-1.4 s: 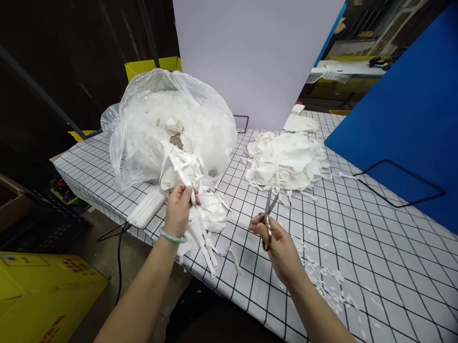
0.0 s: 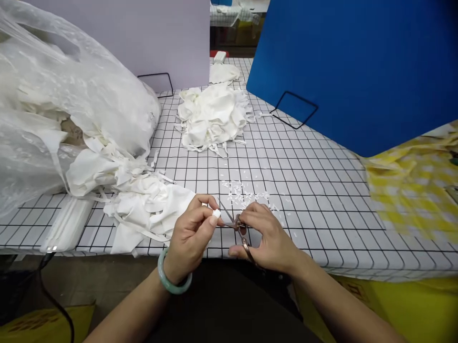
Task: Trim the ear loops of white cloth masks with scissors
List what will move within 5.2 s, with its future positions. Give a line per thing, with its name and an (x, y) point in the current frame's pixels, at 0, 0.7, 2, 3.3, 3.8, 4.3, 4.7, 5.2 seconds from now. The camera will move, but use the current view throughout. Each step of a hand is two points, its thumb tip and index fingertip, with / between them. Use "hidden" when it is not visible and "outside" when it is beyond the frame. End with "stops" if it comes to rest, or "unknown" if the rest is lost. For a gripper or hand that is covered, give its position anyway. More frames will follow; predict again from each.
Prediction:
metal scissors with copper handles: (235, 226) (239, 234) (270, 229) (199, 234) (196, 217) (203, 209) (222, 221) (225, 222)
white cloth mask: (175, 210) (188, 209) (203, 206) (182, 226) (168, 242) (179, 236) (160, 231) (165, 228)
left hand: (217, 215)/(223, 228) (229, 229)/(232, 238) (259, 220)/(260, 231) (173, 226)/(175, 232) (172, 216)/(180, 224) (171, 200)/(185, 215) (198, 210)/(210, 222) (204, 214)/(214, 225)
right hand: (223, 250)/(238, 235) (227, 256)/(251, 246) (258, 237)/(273, 243) (197, 237)/(198, 229) (183, 221)/(188, 212) (180, 226)/(191, 216) (208, 239)/(225, 231) (210, 240)/(231, 235)

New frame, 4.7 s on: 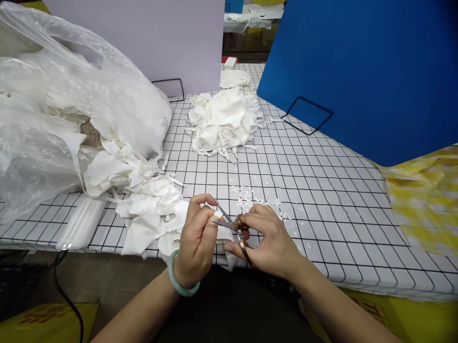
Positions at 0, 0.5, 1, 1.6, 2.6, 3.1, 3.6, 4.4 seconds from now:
metal scissors with copper handles: (235, 228) (238, 229) (239, 231) (287, 233) (266, 37) (171, 208) (246, 194) (287, 202)
white cloth mask: (176, 235) (181, 233) (184, 229) (209, 230) (219, 71) (210, 112) hidden hidden
white cloth mask: hidden hidden hidden hidden hidden (152, 203) (205, 212) (232, 227)
left hand: (213, 216)/(225, 229) (218, 221)/(229, 232) (222, 223)/(235, 232) (254, 221)/(262, 234) (207, 74)/(212, 82) (140, 209)/(145, 206) (178, 213)/(186, 202) (196, 208)/(200, 207)
right hand: (220, 245)/(238, 238) (223, 247)/(244, 243) (225, 245)/(251, 248) (265, 233)/(279, 235) (239, 51)/(253, 44) (174, 217)/(177, 210) (225, 212)/(235, 203) (237, 244)/(253, 220)

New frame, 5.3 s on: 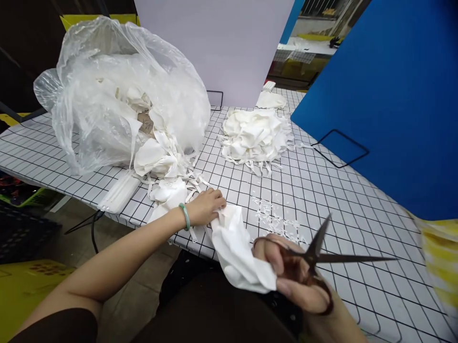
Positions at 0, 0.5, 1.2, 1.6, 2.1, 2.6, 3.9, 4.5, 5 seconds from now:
metal scissors with copper handles: (310, 259) (276, 261) (249, 182) (262, 170) (248, 169) (253, 219) (269, 235) (289, 244) (314, 234)
white cloth mask: (238, 251) (229, 238) (220, 230) (221, 226) (223, 228) (238, 233) (221, 221) (233, 222) (238, 229)
left hand: (213, 212)/(225, 207) (219, 183)/(219, 188) (217, 221)/(217, 205) (216, 199)/(214, 200) (230, 200)/(232, 214) (238, 202)/(246, 214) (256, 222)/(265, 235) (280, 228)/(286, 240) (224, 191)/(235, 197)
right hand: (277, 283)/(277, 271) (250, 271)/(254, 264) (232, 197)/(236, 190) (239, 189)/(245, 185) (228, 182)/(234, 182) (240, 233)/(251, 227) (253, 242)/(279, 257) (277, 242)/(300, 266) (279, 232)/(289, 234)

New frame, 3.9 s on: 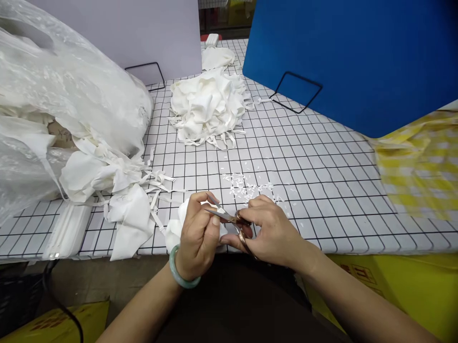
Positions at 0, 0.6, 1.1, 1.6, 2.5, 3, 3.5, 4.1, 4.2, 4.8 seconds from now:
metal scissors with copper handles: (235, 220) (260, 218) (277, 202) (213, 190) (244, 109) (208, 163) (190, 193) (190, 172) (196, 173) (193, 209)
white cloth mask: (178, 229) (195, 222) (199, 229) (188, 230) (206, 175) (253, 166) (162, 233) (150, 212) (160, 213) (164, 223)
left hand: (214, 216)/(226, 227) (244, 209)/(253, 219) (171, 194)/(187, 195) (169, 193)/(170, 197) (186, 207)/(190, 179) (159, 219)/(159, 220) (129, 233)/(144, 245) (158, 224)/(179, 228) (166, 220)/(180, 225) (160, 210)/(179, 223)
right hand: (219, 236)/(251, 238) (247, 222)/(275, 234) (245, 212)/(256, 209) (194, 204)/(203, 198) (211, 135)/(225, 125) unknown

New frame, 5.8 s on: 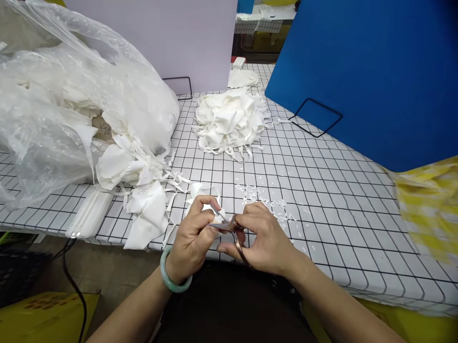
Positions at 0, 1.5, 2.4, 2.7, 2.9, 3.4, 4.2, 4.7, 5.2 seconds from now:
metal scissors with copper handles: (232, 227) (201, 219) (193, 188) (244, 255) (248, 277) (194, 198) (234, 191) (222, 217) (238, 233)
white cloth mask: (202, 211) (196, 209) (216, 104) hidden hidden hidden hidden hidden hidden
white cloth mask: hidden hidden hidden (136, 155) (136, 159) (150, 193) (191, 196) (184, 197) (199, 194)
left hand: (217, 222)/(229, 236) (192, 226)/(195, 215) (187, 217)/(191, 223) (177, 195)/(179, 187) (178, 198)/(184, 195) (231, 251)/(253, 278) (204, 222)/(219, 227) (200, 216)/(218, 228) (219, 223)/(228, 243)
right hand: (215, 248)/(238, 243) (208, 224)/(208, 219) (196, 198)/(198, 194) (236, 278)/(243, 265) (245, 303)/(248, 285) (175, 222)/(175, 203) (211, 200)/(211, 188) (195, 234)/(207, 230) (222, 254)/(243, 249)

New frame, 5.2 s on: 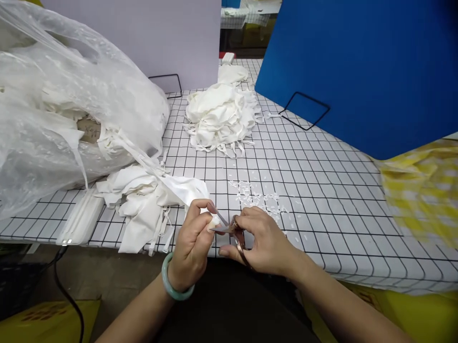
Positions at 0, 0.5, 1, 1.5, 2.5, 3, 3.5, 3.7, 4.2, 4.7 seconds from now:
metal scissors with copper handles: (230, 229) (234, 231) (235, 231) (262, 234) (210, 202) (225, 186) (227, 222) (229, 225) (233, 224) (238, 225)
white cloth mask: (190, 193) (192, 192) (194, 191) (212, 201) (199, 213) (202, 217) (187, 209) (188, 205) (194, 202) (196, 200)
left hand: (210, 221)/(220, 240) (215, 224)/(223, 242) (220, 225)/(232, 239) (252, 222)/(258, 238) (173, 177)/(175, 183) (190, 216)/(197, 224) (203, 210)/(215, 221) (209, 217)/(220, 228) (216, 220)/(224, 233) (222, 220)/(233, 230)
right hand: (215, 251)/(236, 245) (216, 252)/(245, 248) (219, 248)/(246, 248) (246, 237)/(272, 251) (192, 211)/(202, 194) (204, 197)/(206, 189) (206, 237)/(213, 227) (216, 245)/(234, 238) (220, 244)/(244, 242) (224, 238)/(253, 242)

